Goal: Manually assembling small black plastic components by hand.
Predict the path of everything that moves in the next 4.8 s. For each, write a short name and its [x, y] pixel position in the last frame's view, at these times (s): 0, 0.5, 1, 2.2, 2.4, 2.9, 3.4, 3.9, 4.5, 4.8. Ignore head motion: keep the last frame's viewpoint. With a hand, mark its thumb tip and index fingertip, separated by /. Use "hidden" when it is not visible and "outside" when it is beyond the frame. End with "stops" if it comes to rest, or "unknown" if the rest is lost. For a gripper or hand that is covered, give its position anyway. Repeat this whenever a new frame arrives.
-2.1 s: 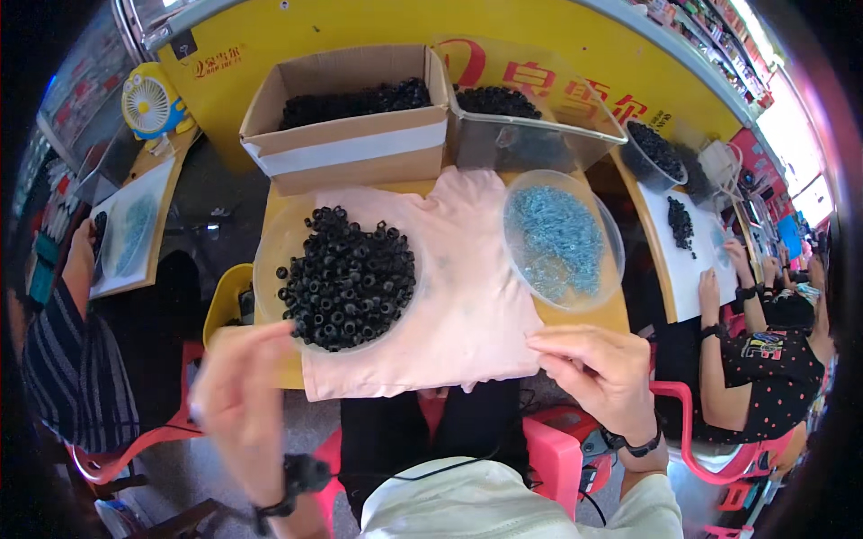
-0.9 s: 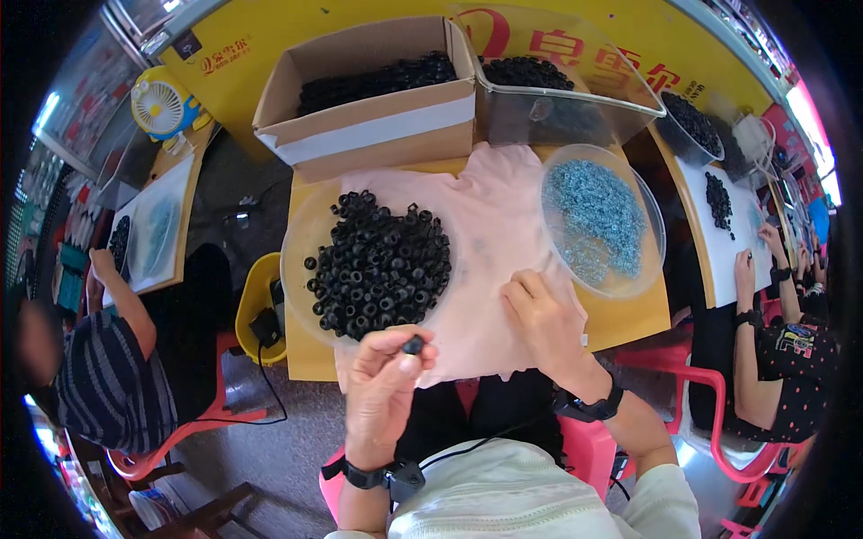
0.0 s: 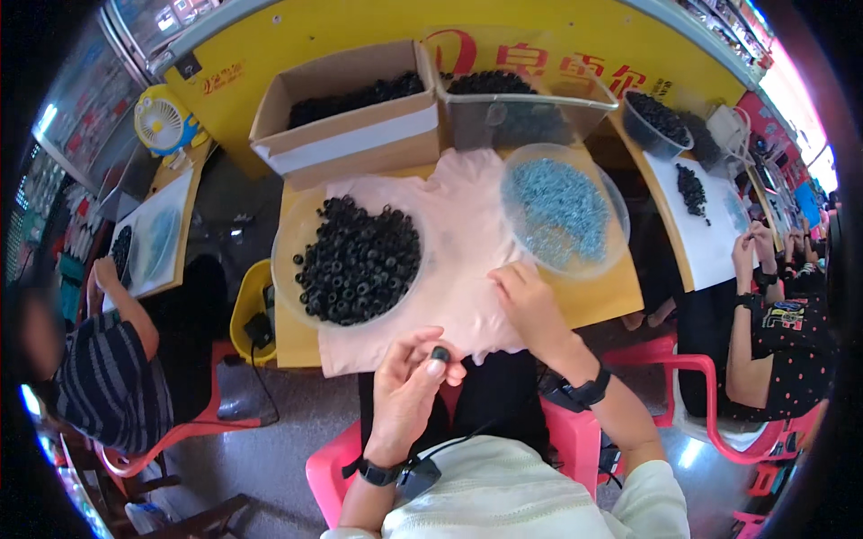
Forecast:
round black plastic cord-lock shell: [441, 354] [446, 356] [473, 373] [402, 367] [404, 362] [404, 367] [410, 375] [406, 378] [423, 348] [439, 354]
small metal spring: hidden [495, 312] [481, 372] [407, 367] [408, 363] [409, 367] [416, 376] [411, 380] [426, 347] hidden
small black plastic plunger: hidden hidden hidden hidden hidden hidden hidden [373, 262] [431, 331] [448, 344]
left hand: [437, 361]/[440, 339] [451, 369]/[447, 346] [473, 388]/[471, 362] [405, 370]/[405, 361] [405, 368]/[406, 357] [406, 375]/[405, 361] [413, 384]/[412, 369] [408, 385]/[408, 375] [416, 358]/[420, 341] [435, 364]/[434, 348]
right hand: [504, 288]/[498, 279] [503, 318]/[499, 307] [491, 372]/[486, 357] [396, 291]/[393, 274] [391, 285]/[387, 271] [379, 274]/[379, 267] [375, 275]/[373, 268] [378, 274]/[375, 259] [441, 335]/[434, 319] [463, 349]/[453, 331]

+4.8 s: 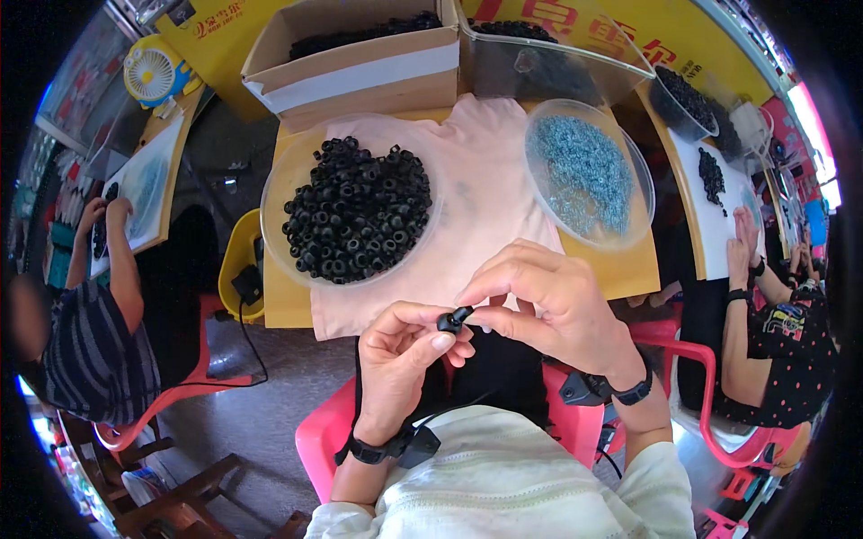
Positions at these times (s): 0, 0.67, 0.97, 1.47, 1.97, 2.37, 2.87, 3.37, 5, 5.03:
round black plastic cord-lock shell: [448, 323] [460, 323] [464, 315] [468, 309] [466, 306] [466, 307] [469, 311] [472, 300] stops
small black plastic plunger: [462, 314] [471, 320] [474, 313] [478, 302] [479, 296] [477, 298] [475, 301] [479, 290] stops
left hand: [443, 335]/[442, 316] [459, 337]/[457, 317] [458, 324]/[461, 314] [467, 320]/[470, 307] [461, 316]/[466, 302] [461, 313]/[465, 302] [460, 311]/[464, 308] [466, 305]/[471, 296] [463, 299]/[474, 291] [463, 298]/[473, 291]
right hand: [479, 321]/[469, 300] [487, 327]/[482, 309] [487, 322]/[484, 303] [491, 304]/[484, 297] [496, 298]/[488, 290] [491, 303]/[488, 288] [491, 310]/[488, 295] [492, 292]/[488, 290] [486, 298]/[484, 285] [486, 299]/[483, 285]

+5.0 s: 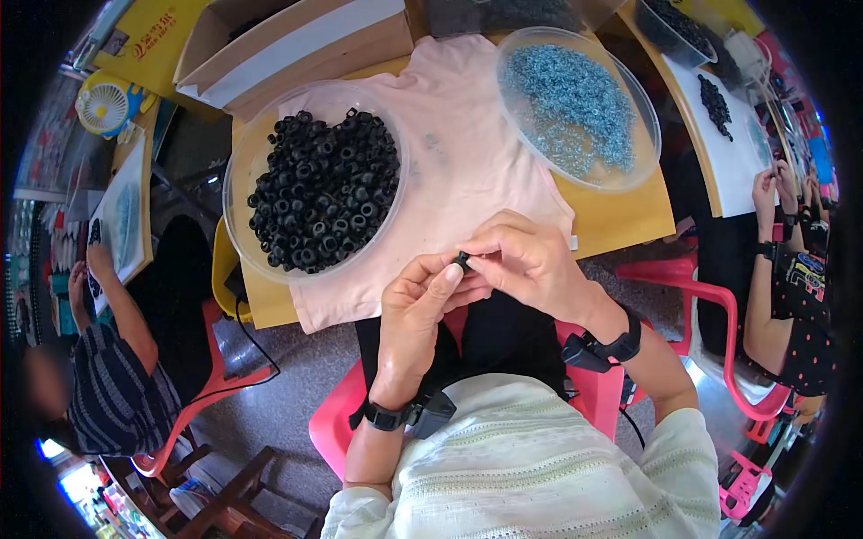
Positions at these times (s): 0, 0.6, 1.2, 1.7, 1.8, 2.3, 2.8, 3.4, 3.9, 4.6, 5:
round black plastic cord-lock shell: [460, 264] [462, 267] [463, 267] [469, 282] [472, 283] [476, 287] [473, 275] [472, 255] [458, 241] [442, 250] [454, 251]
small black plastic plunger: [464, 256] [466, 257] [469, 259] [475, 272] [480, 275] [481, 273] [481, 271] hidden hidden [450, 244] [462, 252]
left hand: [450, 268]/[463, 257] [454, 268]/[461, 258] [452, 273]/[464, 256] [457, 288]/[470, 273] [459, 291]/[472, 277] [474, 298]/[482, 282] [466, 284]/[473, 270] [469, 264]/[472, 255] [458, 247]/[462, 242] [423, 253]/[440, 232] [451, 256]/[450, 236]
right hand: [476, 267]/[470, 251] [471, 277]/[467, 255] [488, 268]/[485, 255] [489, 287]/[497, 271] [488, 292]/[499, 275] [489, 301]/[506, 289] [486, 295]/[495, 271] [472, 273]/[484, 252] [462, 260]/[472, 243] [459, 269]/[465, 236] [481, 262]/[486, 250]

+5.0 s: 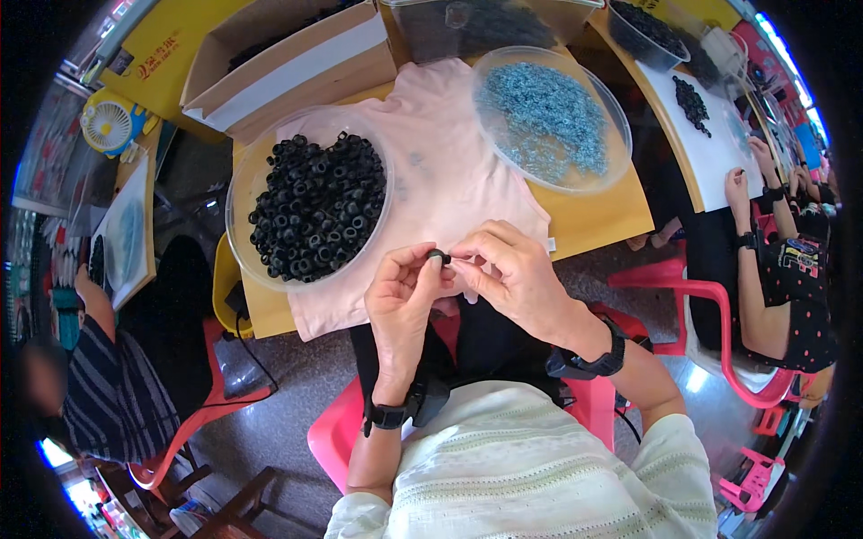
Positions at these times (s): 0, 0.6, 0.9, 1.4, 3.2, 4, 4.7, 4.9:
round black plastic cord-lock shell: [438, 257] hidden hidden hidden [481, 249] [422, 220] [418, 128] [394, 204]
left hand: [436, 263]/[435, 245] [481, 266]/[478, 245] [484, 268]/[481, 248] [487, 280]/[487, 262] [484, 258]/[476, 231] [414, 230]/[414, 209] [334, 223]/[346, 202] [373, 215]/[388, 203]
right hand: [463, 266]/[468, 255] [454, 209]/[464, 214] [448, 204]/[468, 218] [457, 217]/[483, 239] [474, 190]/[480, 221] [438, 229]/[453, 214] [433, 136]/[437, 133] [416, 201]/[416, 180]

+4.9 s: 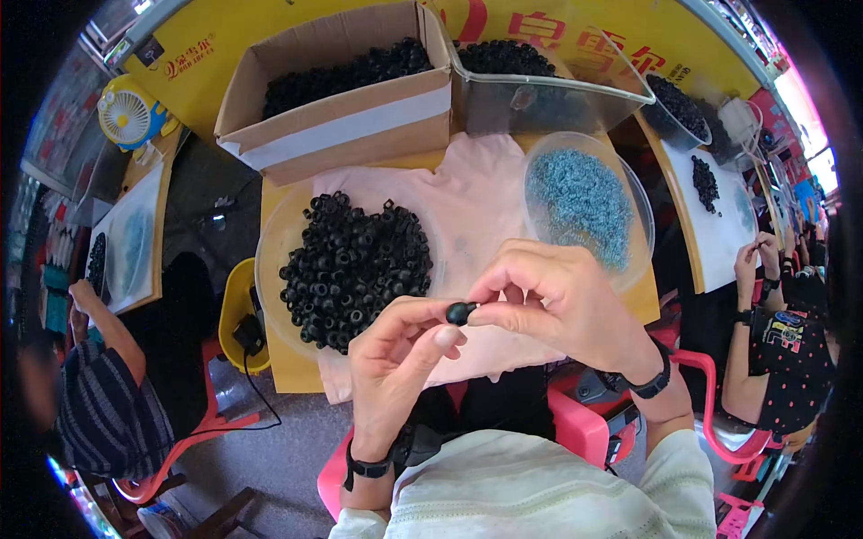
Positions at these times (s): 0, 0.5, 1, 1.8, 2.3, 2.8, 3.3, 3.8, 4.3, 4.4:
round black plastic cord-lock shell: [458, 314] [469, 341] [487, 363] hidden hidden hidden hidden hidden hidden hidden
round black plastic cord-lock shell: hidden hidden hidden hidden hidden [427, 330] [461, 343] [451, 339] [479, 353] [466, 347]
left hand: [439, 324]/[448, 307] [447, 352]/[465, 348] [461, 366]/[486, 368] [371, 333]/[362, 305] [368, 297]/[358, 273] [432, 337]/[432, 309] [460, 350]/[469, 322] [457, 346]/[454, 323] [475, 363]/[482, 341] [465, 360]/[467, 337]
right hand: [482, 317]/[483, 295] [480, 352]/[482, 327] [491, 371]/[503, 357] [574, 100]/[581, 93] [569, 265]/[566, 250] [581, 248]/[581, 242] [557, 236]/[558, 229] [479, 255]/[482, 244] [491, 271]/[491, 260] [495, 277]/[495, 266]

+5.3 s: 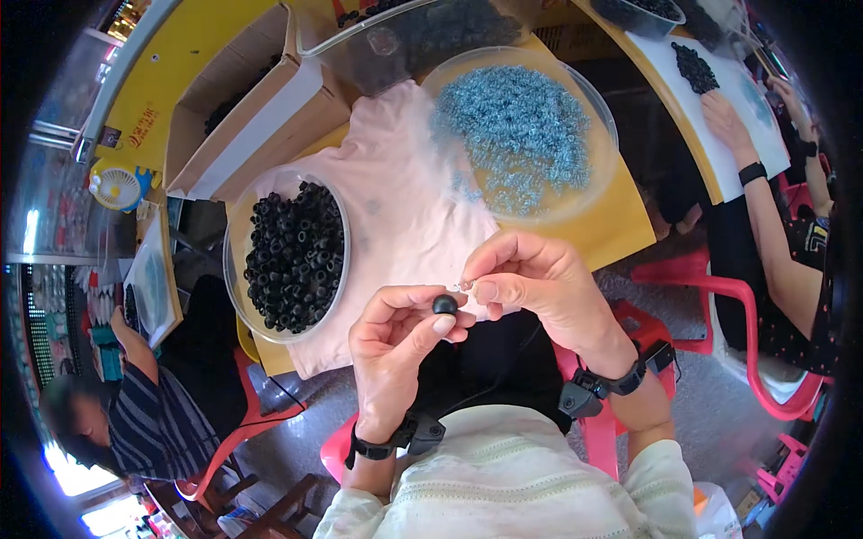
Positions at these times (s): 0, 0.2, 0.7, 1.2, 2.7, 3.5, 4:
round black plastic cord-lock shell: [445, 306] [419, 323] [383, 350] [383, 357] [356, 387] [387, 384] [375, 352]
small metal spring: [460, 286] [425, 317] [380, 357] hidden [357, 385] [389, 380] [375, 350]
small black plastic plunger: hidden hidden hidden hidden [317, 294] [416, 257] [415, 285]
left hand: [440, 320]/[433, 296] [419, 336]/[409, 314] [381, 362]/[378, 338] [379, 366]/[384, 350] [354, 402]/[359, 379] [385, 394]/[385, 377] [373, 364]/[371, 349]
right hand: [484, 287]/[469, 272] [446, 319]/[440, 306] [396, 358]/[393, 346] [388, 365]/[375, 352] [332, 294]/[322, 288] [426, 261]/[428, 251] [423, 293]/[423, 280]

